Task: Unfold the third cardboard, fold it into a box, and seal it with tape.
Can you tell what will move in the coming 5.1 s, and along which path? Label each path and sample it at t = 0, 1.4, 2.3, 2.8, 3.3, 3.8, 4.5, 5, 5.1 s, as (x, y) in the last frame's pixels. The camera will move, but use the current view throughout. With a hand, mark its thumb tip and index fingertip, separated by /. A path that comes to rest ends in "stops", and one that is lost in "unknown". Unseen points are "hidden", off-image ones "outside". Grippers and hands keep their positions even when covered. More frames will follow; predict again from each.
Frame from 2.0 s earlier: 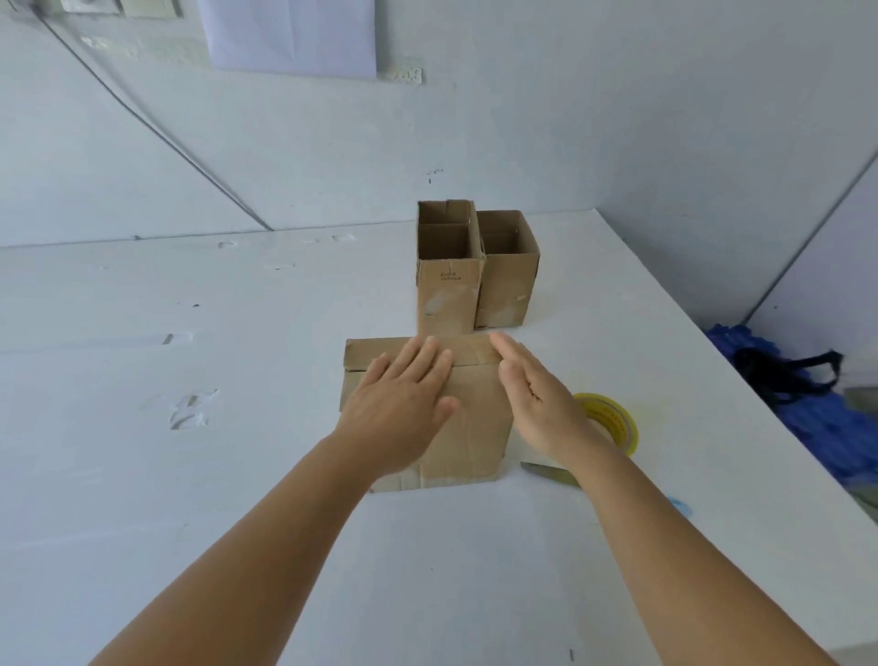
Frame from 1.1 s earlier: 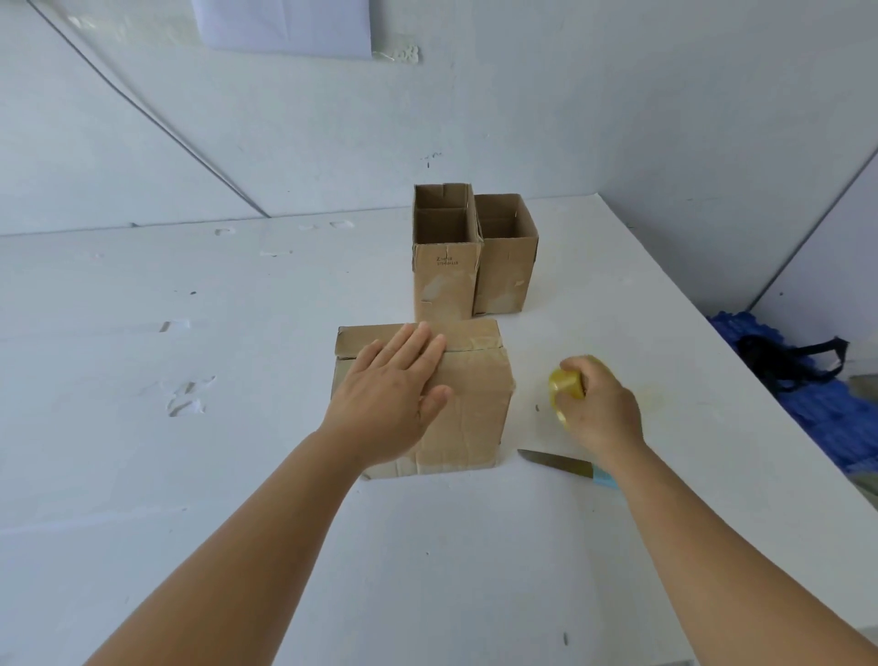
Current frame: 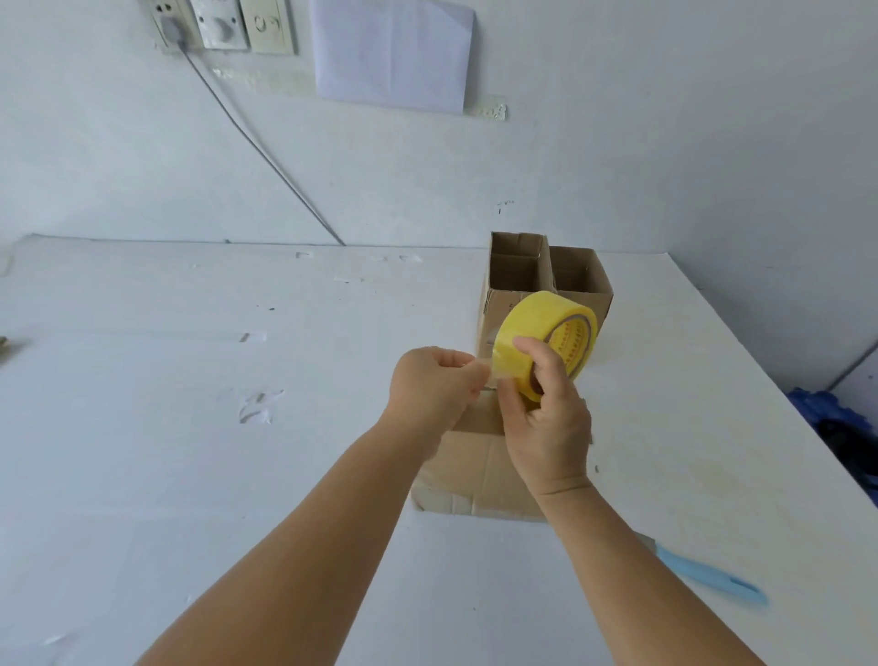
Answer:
brown cardboard box: (487, 453) (487, 453) (487, 453) (487, 453) (485, 441) (490, 440) (503, 435) stops
yellow tape roll: (546, 345) (494, 355) (500, 354) (488, 353) (491, 353) (491, 352) (617, 371) (652, 424) (647, 428)
left hand: (485, 368)/(485, 376) (403, 352)/(386, 345) (398, 361)/(405, 356) (402, 371)/(387, 377) (405, 386)/(411, 393) (462, 428)/(429, 345) (466, 430)/(438, 344) stops
right hand: (500, 371)/(519, 339) (520, 353)/(530, 330) (519, 345)/(521, 354) (506, 348)/(523, 343) (511, 348)/(525, 349) (508, 343)/(518, 341) (611, 323)/(592, 316) (611, 390)/(606, 376) (608, 395)/(602, 382)

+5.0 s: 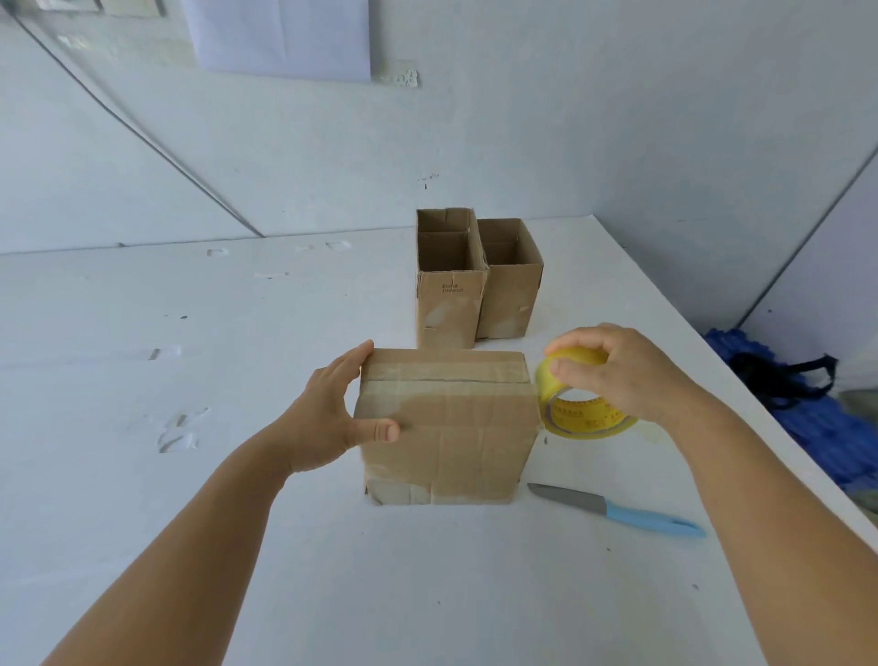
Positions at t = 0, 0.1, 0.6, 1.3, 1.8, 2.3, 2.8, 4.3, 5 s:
brown cardboard box: (447, 423) (450, 422) (452, 425) (386, 441) (385, 446) (392, 453) (395, 462) stops
yellow tape roll: (587, 393) (584, 397) (579, 405) (532, 414) (564, 428) (564, 430) (531, 433) (531, 433) (528, 440)
blue-handled knife: (616, 511) (616, 511) (616, 511) (616, 511) (616, 511) (616, 511) (620, 509) (584, 498) (615, 521)
left hand: (403, 429)/(371, 338) (405, 429)/(373, 338) (457, 429)/(417, 342) (492, 463)/(473, 352) (502, 398)/(480, 368) (491, 415)/(532, 381) (492, 414)/(535, 360) (490, 413)/(529, 338) (496, 417)/(532, 343)
right hand: (547, 363)/(540, 349) (545, 368)/(538, 355) (538, 375)/(532, 368) (545, 370)/(518, 374) (539, 397)/(531, 406) (544, 390)/(531, 405) (570, 491)/(558, 465) (580, 478)/(588, 499) (519, 416)/(528, 410)

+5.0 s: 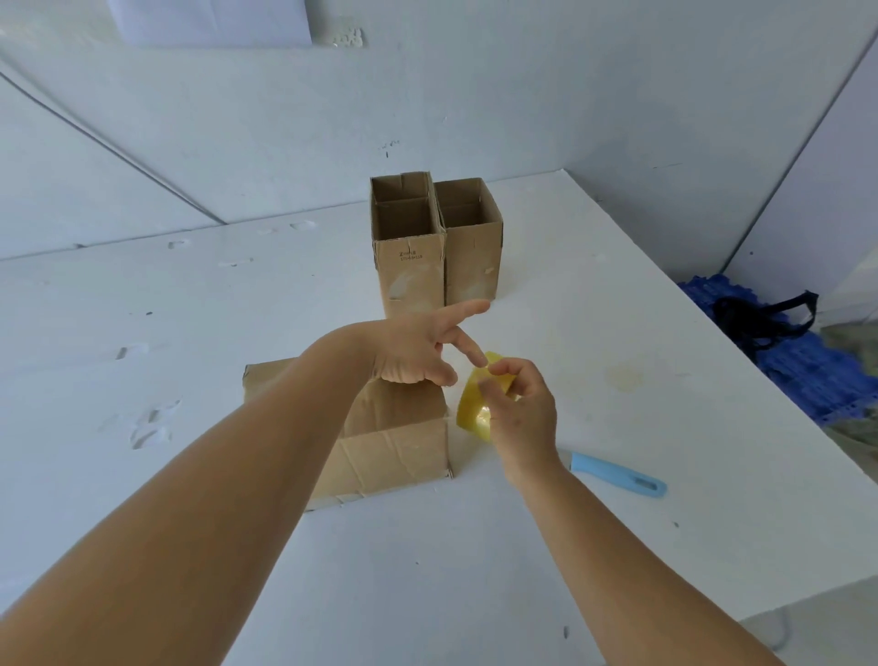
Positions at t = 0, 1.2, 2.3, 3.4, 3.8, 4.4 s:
brown cardboard box: (368, 433) (334, 423) (332, 423) (294, 384) (222, 350) (233, 317)
yellow tape roll: (488, 398) (589, 392) stops
left hand: (456, 379)/(489, 302) (476, 370)/(409, 314) (357, 401)/(368, 370) (191, 386)/(210, 353) (141, 384)/(147, 366) (239, 385)/(228, 338)
right hand: (482, 377)/(489, 370) (508, 378)/(544, 342) (448, 371)/(439, 363) (404, 393)/(377, 357) (331, 325)/(348, 338) (296, 349)/(305, 318)

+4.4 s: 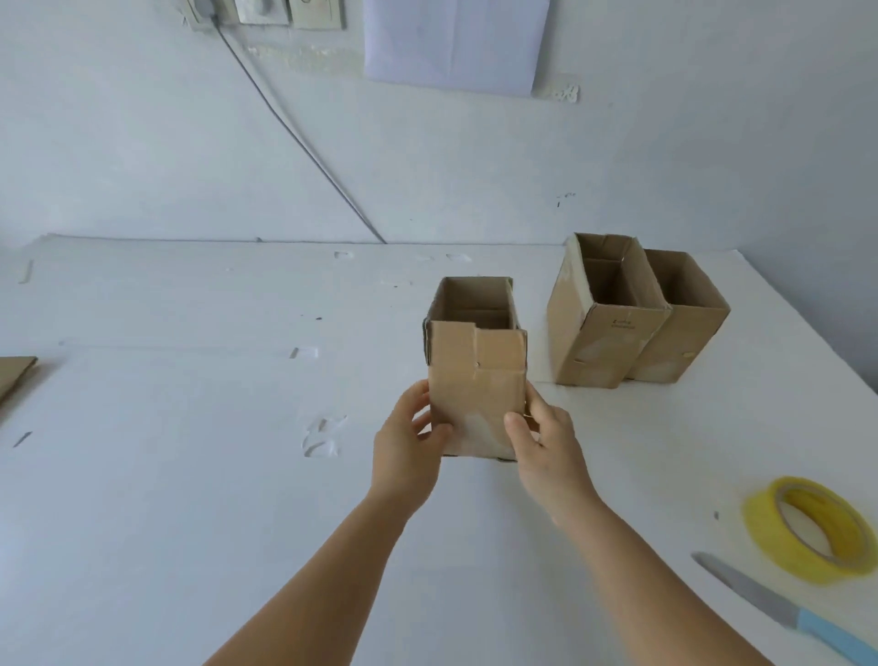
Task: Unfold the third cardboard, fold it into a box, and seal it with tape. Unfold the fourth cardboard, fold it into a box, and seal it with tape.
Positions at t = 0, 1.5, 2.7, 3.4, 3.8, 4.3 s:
brown cardboard box: (476, 368) (530, 307) stops
brown cardboard box: (11, 373) (11, 373) (11, 373) (11, 373) (11, 373) (13, 425)
left hand: (441, 428)/(444, 379) (477, 454)/(478, 407) outside outside outside outside
right hand: (509, 406)/(513, 373) (524, 452)/(535, 400) outside outside outside outside

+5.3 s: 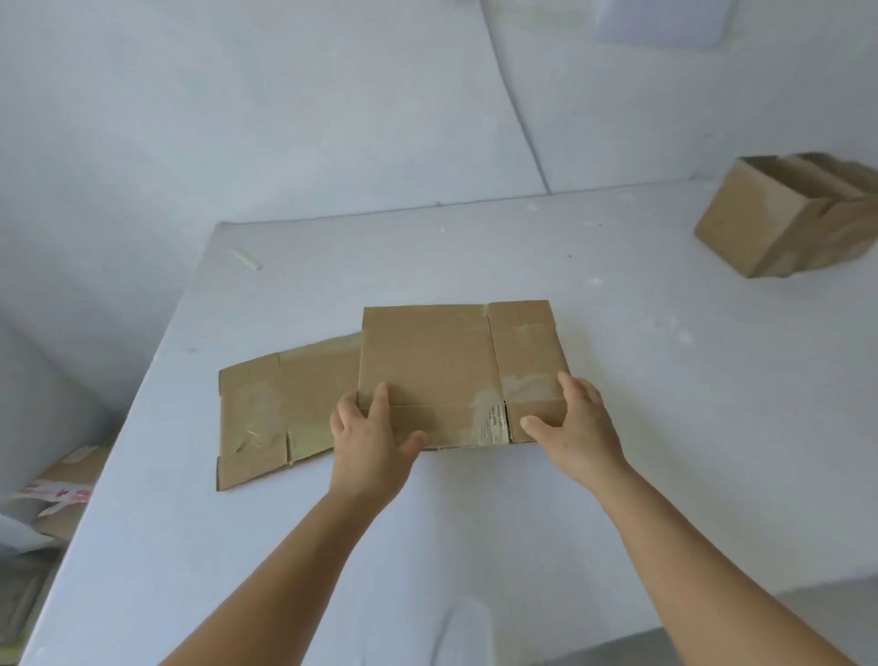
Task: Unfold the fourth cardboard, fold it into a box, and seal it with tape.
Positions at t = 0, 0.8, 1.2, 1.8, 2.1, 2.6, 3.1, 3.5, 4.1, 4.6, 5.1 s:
brown cardboard box: (462, 373) (804, 413) (862, 370) (853, 310) (860, 299) outside outside outside outside outside outside
left hand: (418, 424)/(378, 376) (815, 466)/(758, 402) (861, 399)/(815, 345) (867, 329)/(810, 292) outside/(851, 296) outside outside outside outside outside outside
right hand: (526, 414)/(563, 368) outside outside outside outside outside outside outside outside outside outside

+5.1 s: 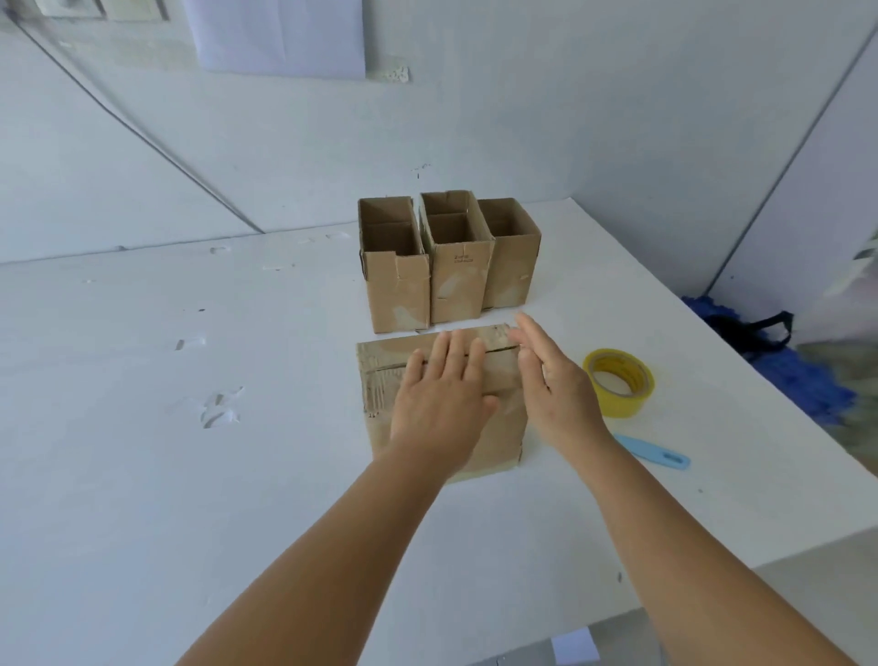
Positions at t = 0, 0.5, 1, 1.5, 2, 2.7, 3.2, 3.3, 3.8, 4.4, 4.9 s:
yellow tape roll: (617, 382) (617, 382) (616, 379) (546, 279) (510, 292) (496, 299) (475, 300) (469, 305) (453, 318) (451, 316) (437, 324)
left hand: (492, 387)/(476, 330) (507, 380)/(486, 331) (506, 385)/(479, 345) (495, 361)/(478, 322) (470, 314)/(460, 333) (455, 352)/(462, 360) (427, 322)/(427, 337) (421, 327)/(419, 342) (382, 329)/(389, 344) (331, 352)/(334, 379) (362, 375)/(373, 402)
right hand: (525, 346)/(515, 312) (600, 385)/(595, 335) (598, 395)/(574, 370) (539, 284)/(546, 245) (484, 318)/(493, 291) (467, 339)/(466, 298) (465, 331)/(503, 260) (455, 340)/(516, 248) (472, 327)/(480, 299) (471, 309)/(472, 287) (462, 320)/(459, 284)

